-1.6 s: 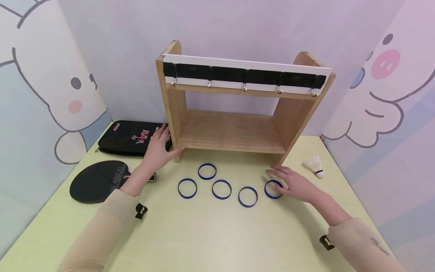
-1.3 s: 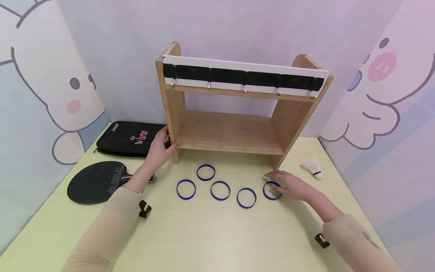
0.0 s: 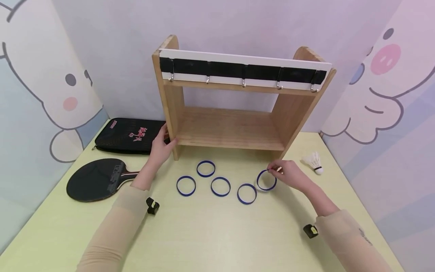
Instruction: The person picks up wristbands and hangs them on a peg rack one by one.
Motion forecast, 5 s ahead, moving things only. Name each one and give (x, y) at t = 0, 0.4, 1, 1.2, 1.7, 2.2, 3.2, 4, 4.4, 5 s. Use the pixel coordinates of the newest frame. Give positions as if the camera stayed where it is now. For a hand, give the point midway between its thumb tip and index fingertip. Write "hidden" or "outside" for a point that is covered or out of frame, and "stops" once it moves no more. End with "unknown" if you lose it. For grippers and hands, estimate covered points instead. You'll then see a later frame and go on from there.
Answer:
blue silicone wristband: (266, 180) (258, 175) (227, 147) (215, 137) (185, 97) (175, 90) stops
right hand: (270, 173) (263, 167) (240, 139) (229, 127) (202, 95) (189, 91) (208, 123) (240, 175) (249, 185) (251, 186)

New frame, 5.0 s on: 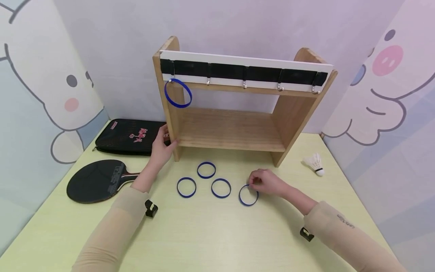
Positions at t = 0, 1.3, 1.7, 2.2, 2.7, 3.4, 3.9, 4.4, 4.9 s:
blue silicone wristband: (249, 195) (242, 162) (231, 138) (213, 102) (210, 93) stops
right hand: (251, 187) (248, 156) (242, 129) (229, 97) (226, 93) (223, 118) (220, 157) (223, 179) (224, 183)

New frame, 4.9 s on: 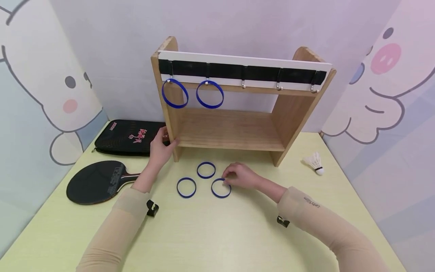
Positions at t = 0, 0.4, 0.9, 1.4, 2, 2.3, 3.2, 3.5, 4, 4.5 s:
blue silicone wristband: (221, 188) (221, 189) (223, 190) (227, 186) (234, 169) (237, 158) (243, 100) stops
right hand: (223, 183) (225, 184) (226, 184) (228, 180) (237, 163) (242, 149) (258, 91) (256, 90) (256, 93) (257, 110)

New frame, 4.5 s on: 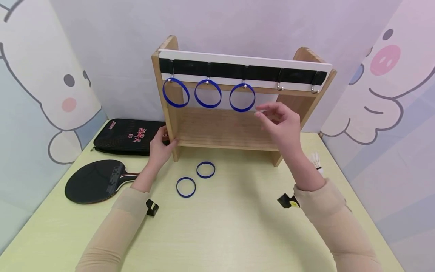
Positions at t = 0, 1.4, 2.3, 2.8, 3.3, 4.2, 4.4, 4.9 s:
blue silicone wristband: (206, 169) (206, 169) (207, 171) (211, 173) (219, 173) (243, 163) (251, 157) (272, 127)
right hand: (258, 110) (212, 176) (210, 179) (216, 177) (222, 174) (245, 156) (253, 149) (283, 116)

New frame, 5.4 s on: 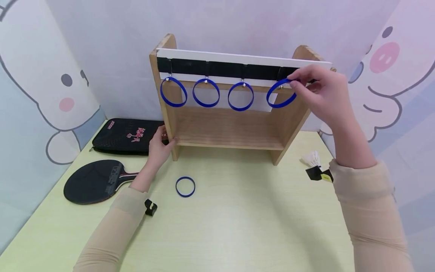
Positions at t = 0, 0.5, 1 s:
blue silicone wristband: (281, 93) (276, 96) (274, 99)

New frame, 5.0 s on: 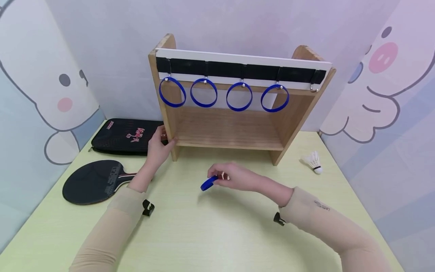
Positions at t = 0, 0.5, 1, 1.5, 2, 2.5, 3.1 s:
blue silicone wristband: (209, 183) (227, 167) (251, 151) (285, 130) (311, 98) (309, 101) (307, 102)
right hand: (211, 184) (229, 167) (260, 146) (299, 119) (326, 83) (322, 86) (328, 88)

